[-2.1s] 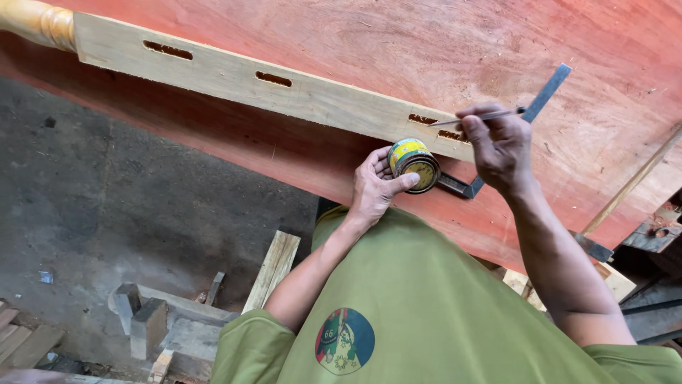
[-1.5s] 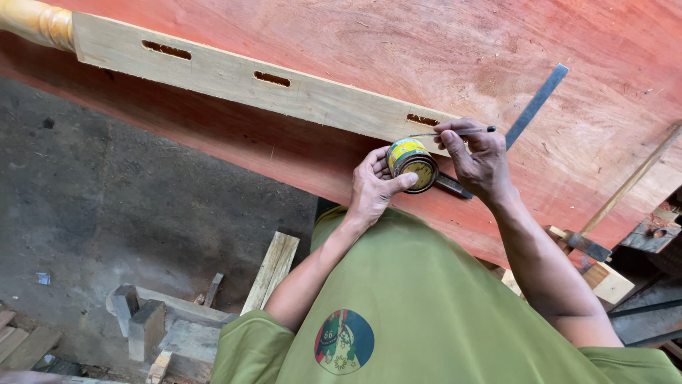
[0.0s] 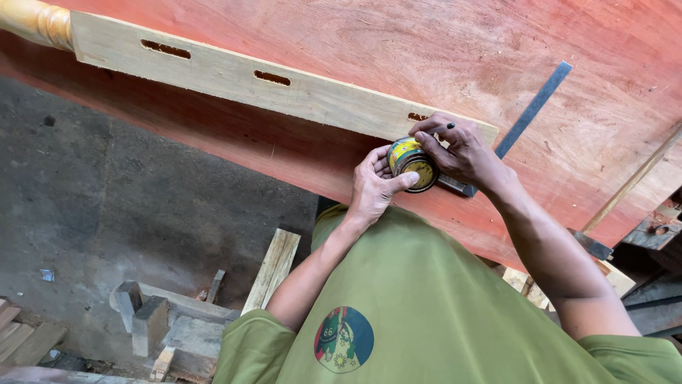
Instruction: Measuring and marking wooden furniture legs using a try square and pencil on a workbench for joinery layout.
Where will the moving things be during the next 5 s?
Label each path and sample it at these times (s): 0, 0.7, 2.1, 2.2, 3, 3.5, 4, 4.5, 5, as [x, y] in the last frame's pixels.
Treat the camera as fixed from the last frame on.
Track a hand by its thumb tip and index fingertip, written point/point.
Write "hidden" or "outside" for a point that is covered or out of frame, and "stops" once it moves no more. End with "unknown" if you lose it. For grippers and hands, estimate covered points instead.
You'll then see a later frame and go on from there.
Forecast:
pale wooden leg with turned foot: [247, 76] [247, 76] [270, 86] [271, 92] [282, 110] [278, 118] outside outside [348, 27]
small tin can with yellow label: [412, 164] [413, 165] [511, 231] [510, 236] stops
ballpoint pen: [435, 131] [448, 137] [544, 239] [541, 244] [551, 241] [556, 239] [526, 238] stops
wooden marking gauge: [594, 237] [594, 237] [594, 237] [594, 237] [594, 237] [594, 237] [594, 237] [594, 237] [581, 231]
left hand: [421, 177]/[400, 149] [420, 177]/[399, 148] [334, 144]/[322, 74] [311, 114]/[315, 71] [288, 129]/[292, 67] [282, 117]/[297, 100] outside outside [362, 178]/[339, 134]
right hand: [420, 134]/[409, 134] [435, 136]/[427, 135] [497, 233]/[539, 237] [494, 234]/[544, 241] [461, 222]/[519, 204] [555, 248]/[552, 238] [590, 259]/[662, 275] [562, 252]/[591, 231] [566, 244]/[555, 218]

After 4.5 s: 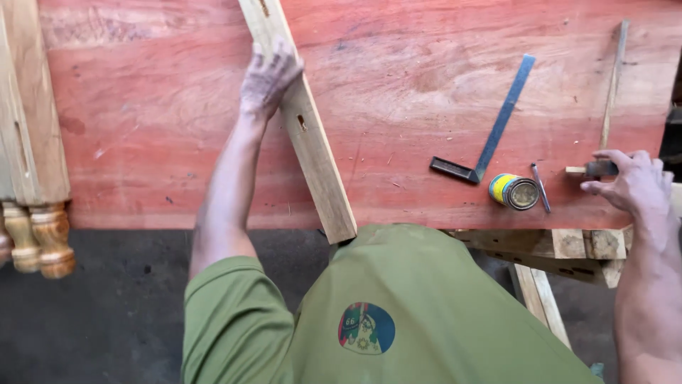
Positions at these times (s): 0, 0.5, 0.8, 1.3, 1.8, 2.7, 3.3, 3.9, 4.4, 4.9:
pale wooden leg with turned foot: [275, 48] [281, 93] [281, 87] [282, 86] [279, 96] [273, 91] [273, 92] [264, 95] [274, 82] [272, 87]
wooden marking gauge: [603, 165] [602, 158] [556, 171] [425, 207] [373, 246] [350, 185] [333, 161] [359, 221] [332, 154] [345, 190]
left hand: [268, 79]/[294, 60] [348, 190]/[314, 164] [384, 239]/[380, 219] [361, 214]/[306, 181] [311, 199]/[319, 179] [303, 200]/[313, 181] [305, 200]/[318, 182] [301, 202]/[313, 183] [311, 193]/[319, 178] [307, 193]/[317, 177]
right hand: [582, 182]/[598, 151] [595, 177]/[570, 160] unknown

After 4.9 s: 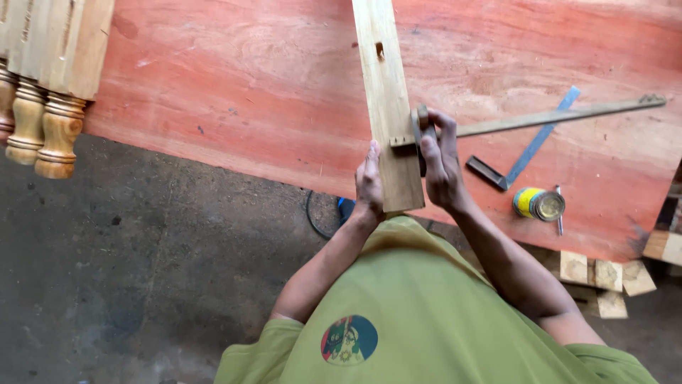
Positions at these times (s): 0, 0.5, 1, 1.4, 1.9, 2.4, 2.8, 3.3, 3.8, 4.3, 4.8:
pale wooden leg with turned foot: [376, 30] [378, 35] [380, 35] [335, 45] [318, 54] [374, 77] [379, 81] [389, 92] [379, 96] stops
small tin can with yellow label: [539, 204] [539, 204] [539, 204] [539, 204] [539, 204] [539, 204] [539, 204] [484, 185] [324, 182] [317, 175] [317, 177]
ballpoint pen: [561, 210] [561, 210] [561, 210] [561, 210] [561, 210] [563, 199] [597, 170] [472, 166] [336, 160] [325, 151] [327, 151]
wooden marking gauge: [428, 137] [422, 89] [453, 213] [659, 207] [632, 226] [635, 232] stops
left hand: [374, 142]/[378, 135] [373, 144]/[377, 139] [387, 139]/[391, 132] [311, 161]/[313, 156] [336, 132]/[288, 115] [338, 163]/[316, 133] [326, 154]/[316, 118] [359, 158]/[330, 143] [325, 187]/[310, 171] [314, 178]/[303, 169] [313, 176]/[302, 168]
right hand: [427, 132]/[426, 108] [420, 85]/[417, 65] [455, 222]/[453, 190] [635, 197]/[651, 194] [607, 213]/[618, 216] [557, 205]/[567, 199] [568, 181]/[576, 177] [475, 207]/[496, 162] [327, 186]/[325, 158] [313, 175]/[315, 160] [317, 176]/[318, 162]

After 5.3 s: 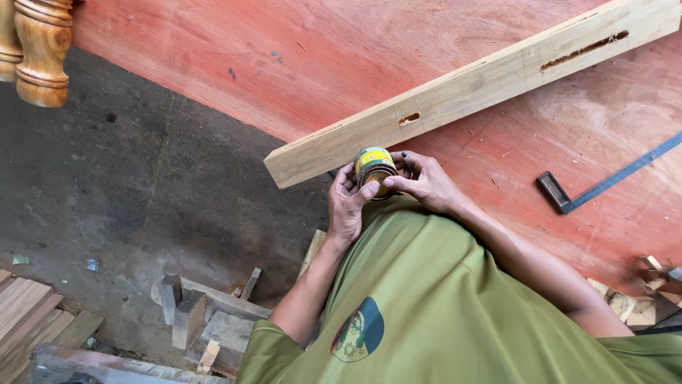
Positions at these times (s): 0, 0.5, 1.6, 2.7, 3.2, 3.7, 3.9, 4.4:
ballpoint pen: [407, 162] [407, 161] [405, 161] [450, 146] [409, 151] [408, 149] [405, 151] [411, 155]
right hand: [384, 185]/[384, 160] [383, 184]/[383, 159] [383, 184]/[383, 160] [440, 147]/[424, 149] [393, 148]/[383, 147] [390, 148]/[379, 147] [390, 150]/[381, 149] [404, 156]/[395, 155]

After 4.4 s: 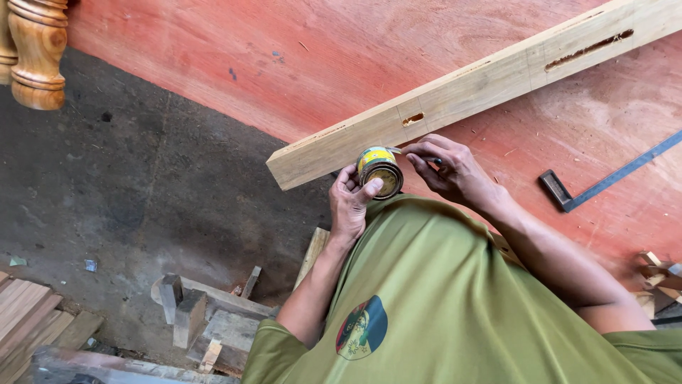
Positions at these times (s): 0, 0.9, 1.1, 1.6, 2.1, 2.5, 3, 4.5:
pale wooden leg with turned foot: [482, 87] [482, 87] [482, 87] [476, 80] [469, 71] [477, 75] outside [546, 294]
small tin can with yellow label: [379, 172] [414, 178] [461, 182] [629, 217] stops
ballpoint pen: [418, 156] hidden hidden hidden [602, 148] [609, 169] stops
left hand: [381, 180]/[364, 162] [421, 188]/[401, 171] [430, 192]/[422, 174] [274, 157]/[288, 154] [277, 149]/[286, 152] [274, 151]/[285, 156] [306, 199]/[317, 150] [605, 367]/[606, 348]
right hand: [410, 157]/[401, 156] [416, 225]/[416, 164] [464, 220]/[485, 173] [619, 229]/[675, 231] [603, 163]/[610, 154] [503, 91]/[488, 57] [663, 280]/[667, 288] [537, 304]/[558, 314]

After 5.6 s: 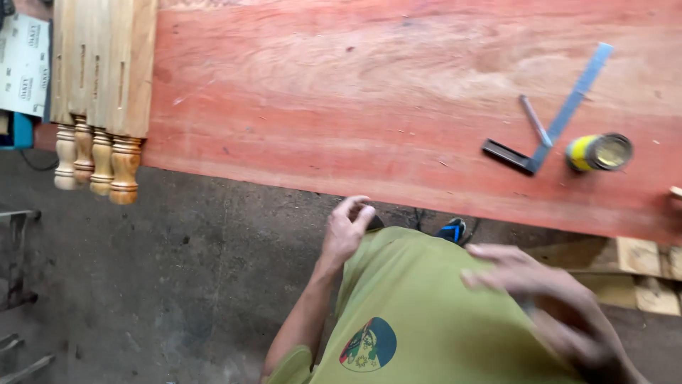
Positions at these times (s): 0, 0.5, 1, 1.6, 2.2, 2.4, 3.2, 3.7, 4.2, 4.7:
wooden leg with orange turned foot: [136, 53] [136, 53] [121, 38] [206, 101] [291, 126] [301, 131] [329, 160] [319, 148] [319, 147] [331, 145]
ballpoint pen: [535, 119] [535, 119] [535, 119] [535, 119] [535, 119] [535, 119] [535, 119] [535, 119] [535, 119] [529, 103]
steel try square with black handle: [556, 128] [556, 128] [556, 128] [556, 128] [556, 128] [556, 128] [556, 128] [556, 128] [563, 114] [574, 107]
left hand: [372, 209]/[371, 201] [150, 108]/[132, 102] [128, 77]/[117, 75] [201, 141]/[197, 138] [296, 153]/[265, 117] [306, 144]/[298, 114] [327, 175]/[327, 147] [367, 148]/[318, 110] [526, 114]/[536, 61] [378, 143]/[333, 107]
right hand: [525, 318]/[480, 283] [190, 186]/[200, 213] [86, 82]/[58, 71] [311, 135]/[315, 119] [450, 171]/[454, 165] [483, 175]/[491, 168] [474, 147]/[479, 129] [482, 194]/[494, 179] [501, 146]/[508, 132] [529, 114]/[538, 108]

